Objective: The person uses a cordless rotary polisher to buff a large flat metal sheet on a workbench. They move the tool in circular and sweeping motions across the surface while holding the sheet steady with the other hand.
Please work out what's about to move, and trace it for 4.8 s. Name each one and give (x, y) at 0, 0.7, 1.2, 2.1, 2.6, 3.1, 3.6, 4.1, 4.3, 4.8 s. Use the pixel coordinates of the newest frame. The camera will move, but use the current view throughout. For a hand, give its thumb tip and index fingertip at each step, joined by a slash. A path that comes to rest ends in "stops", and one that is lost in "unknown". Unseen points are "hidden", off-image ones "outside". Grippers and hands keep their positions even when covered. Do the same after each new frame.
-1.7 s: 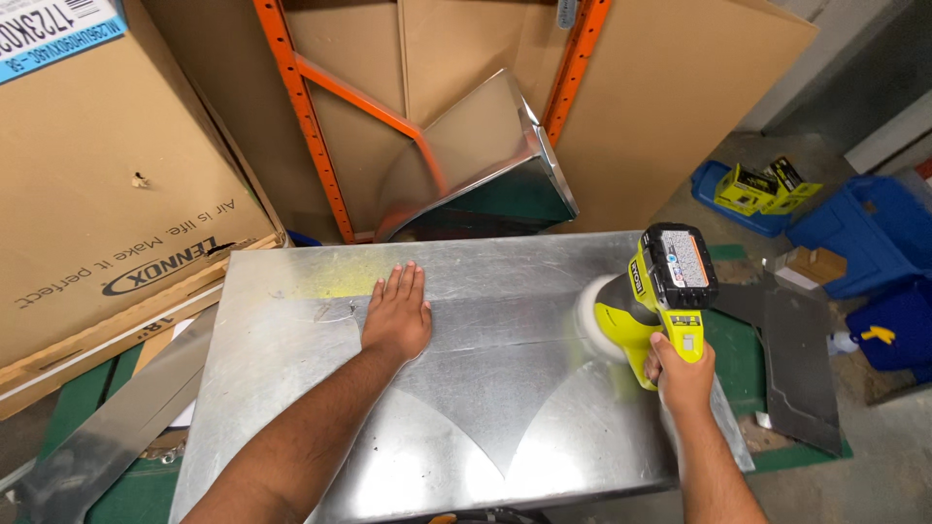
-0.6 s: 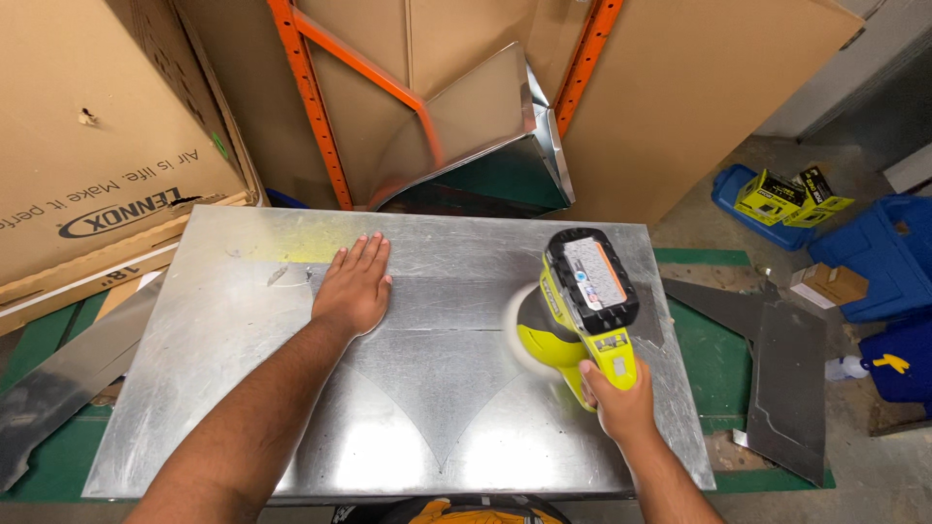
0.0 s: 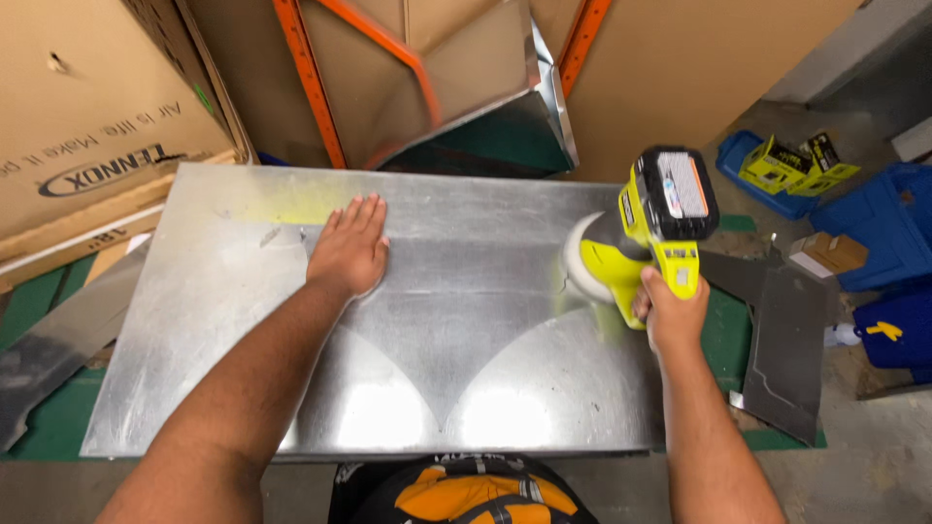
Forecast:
lime-green cordless rotary polisher: (648, 240) (565, 258) (640, 286) (604, 245) (642, 283) (657, 229) (591, 258) (668, 271) (678, 252) (668, 214)
right hand: (644, 271)/(655, 288) (567, 301)/(579, 307) (638, 330)/(651, 344) (599, 283)/(607, 297) (636, 324)/(647, 337) (649, 261)/(659, 272) (590, 297)/(601, 307) (661, 309)/(671, 324) (669, 286)/(679, 300) (665, 245)/(674, 254)

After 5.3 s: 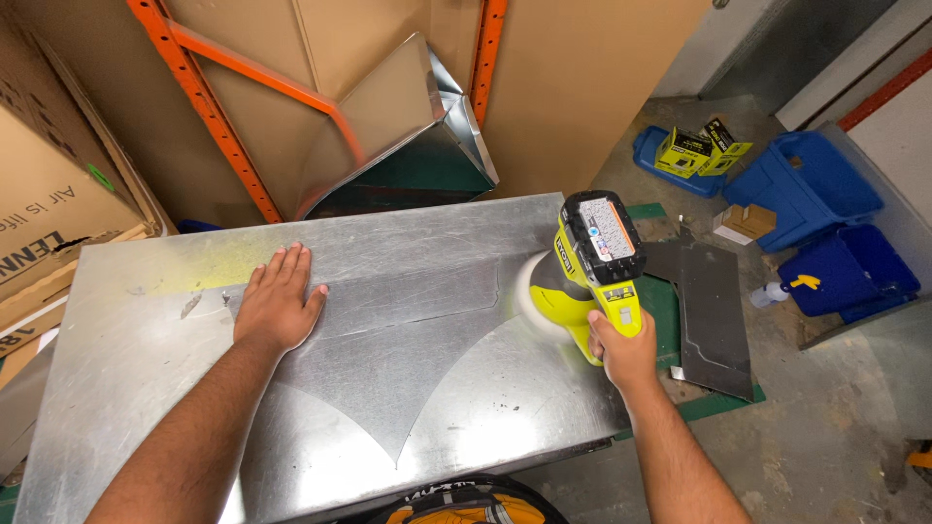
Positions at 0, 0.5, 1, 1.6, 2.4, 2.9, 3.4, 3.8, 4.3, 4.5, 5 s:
lime-green cordless rotary polisher: (587, 278) (571, 221) (593, 237) (589, 255) (605, 228) (603, 266) (576, 212) (530, 232) (556, 272) (573, 251) (527, 220)
right hand: (590, 313)/(600, 318) (570, 248)/(580, 259) (594, 270)/(606, 277) (589, 286)/(601, 296) (602, 255)/(611, 268) (602, 298)/(614, 308) (570, 233)/(580, 243) (533, 266)/(544, 276) (555, 312)/(568, 317) (573, 286)/(584, 301) (528, 251)/(539, 258)

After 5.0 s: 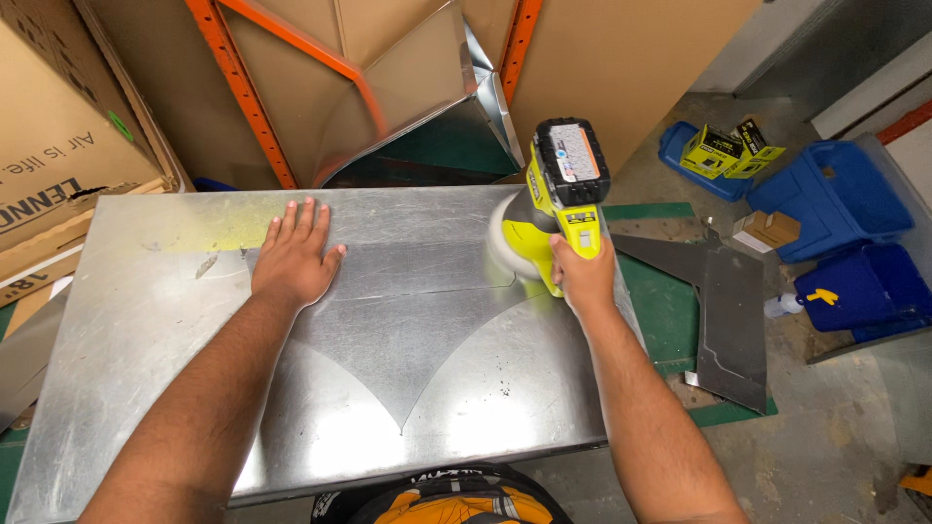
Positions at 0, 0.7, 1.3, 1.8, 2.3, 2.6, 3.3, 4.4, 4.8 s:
lime-green cordless rotary polisher: (555, 205) (492, 253) (566, 207) (467, 225) (500, 267) (539, 238) (465, 246) (498, 217) (434, 248)
right hand: (552, 238)/(563, 247) (499, 299)/(512, 304) (565, 239)/(576, 250) (479, 265)/(492, 273) (508, 313)/(519, 321) (540, 277)/(551, 283) (475, 290)/(488, 292) (503, 256)/(514, 261) (450, 293)/(464, 296)

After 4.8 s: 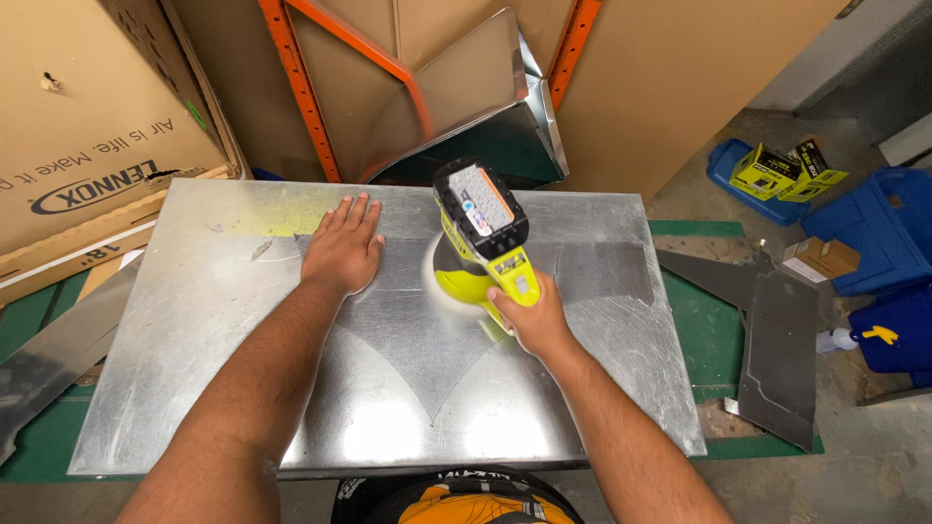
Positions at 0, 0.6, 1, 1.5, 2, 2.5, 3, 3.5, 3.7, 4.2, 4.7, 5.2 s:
lime-green cordless rotary polisher: (478, 247) (552, 264) (527, 215) (448, 270) (520, 301) (526, 226) (446, 267) (476, 328) (512, 302) (498, 243) (422, 324) (482, 359)
right hand: (490, 293)/(504, 297) (554, 311)/(565, 319) (530, 255)/(544, 263) (464, 326)/(478, 322) (524, 358)/(540, 364) (529, 267)/(541, 275) (458, 323)/(475, 321) (494, 392)/(504, 388) (521, 362)/(530, 363) (506, 284)/(520, 287) (447, 389)/(462, 376) (505, 422)/(511, 417)

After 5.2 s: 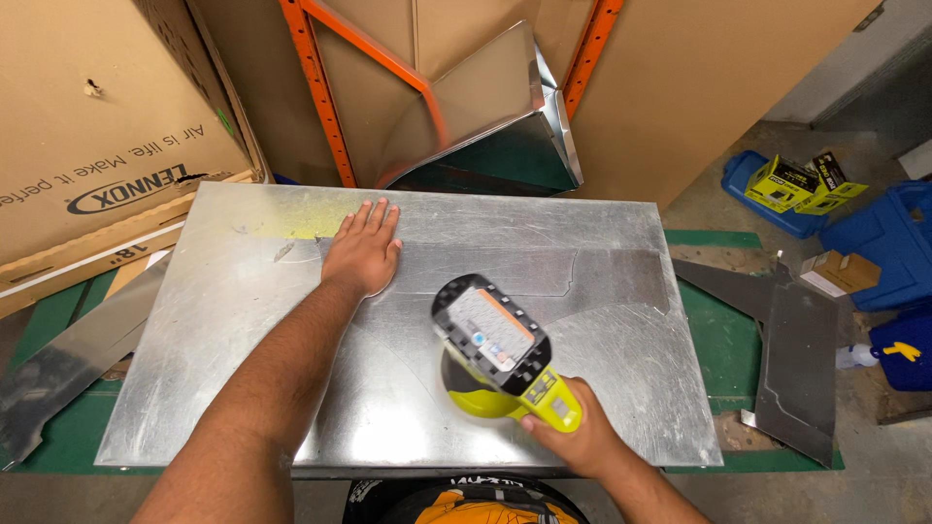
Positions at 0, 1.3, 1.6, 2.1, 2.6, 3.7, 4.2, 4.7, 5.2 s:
lime-green cordless rotary polisher: (498, 360) (481, 251) (470, 248) (446, 251) (393, 255) (509, 256) (555, 226) (528, 283) (554, 233)
right hand: (520, 423)/(526, 418) (477, 297)/(494, 299) (459, 297)/(477, 299) (432, 308)/(446, 292) (419, 353)/(449, 306) (587, 246)/(596, 215) (587, 246)/(599, 216) unknown

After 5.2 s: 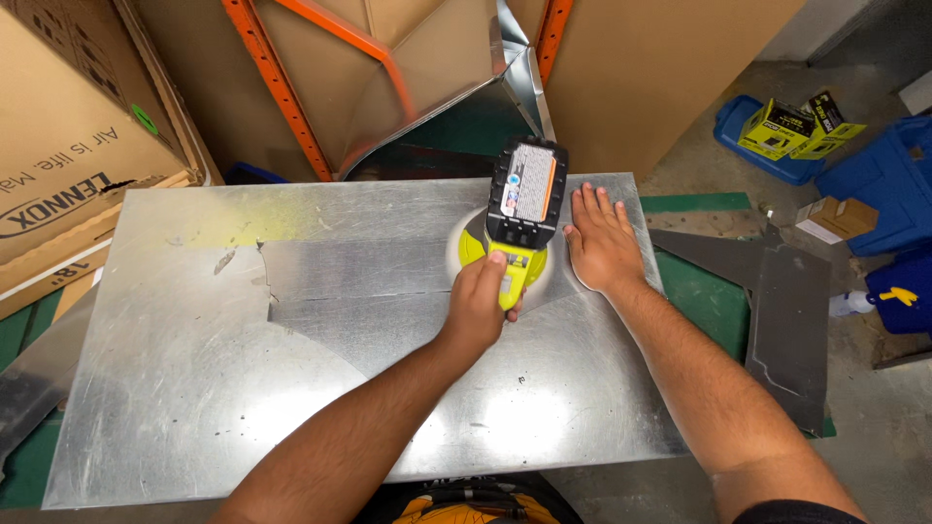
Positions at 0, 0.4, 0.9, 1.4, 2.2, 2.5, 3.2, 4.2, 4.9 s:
lime-green cordless rotary polisher: (513, 233) (482, 216) (483, 280) (492, 234) (425, 297) (467, 292) (392, 243) (474, 289) (369, 255)
left hand: (498, 247)/(523, 286) (467, 233)/(495, 270) (466, 305)/(501, 341) (481, 258)/(507, 281) (404, 332)/(447, 362) (447, 327)/(483, 343) (376, 275)/(411, 299) (450, 318)/(483, 352) (348, 283)/(389, 309)

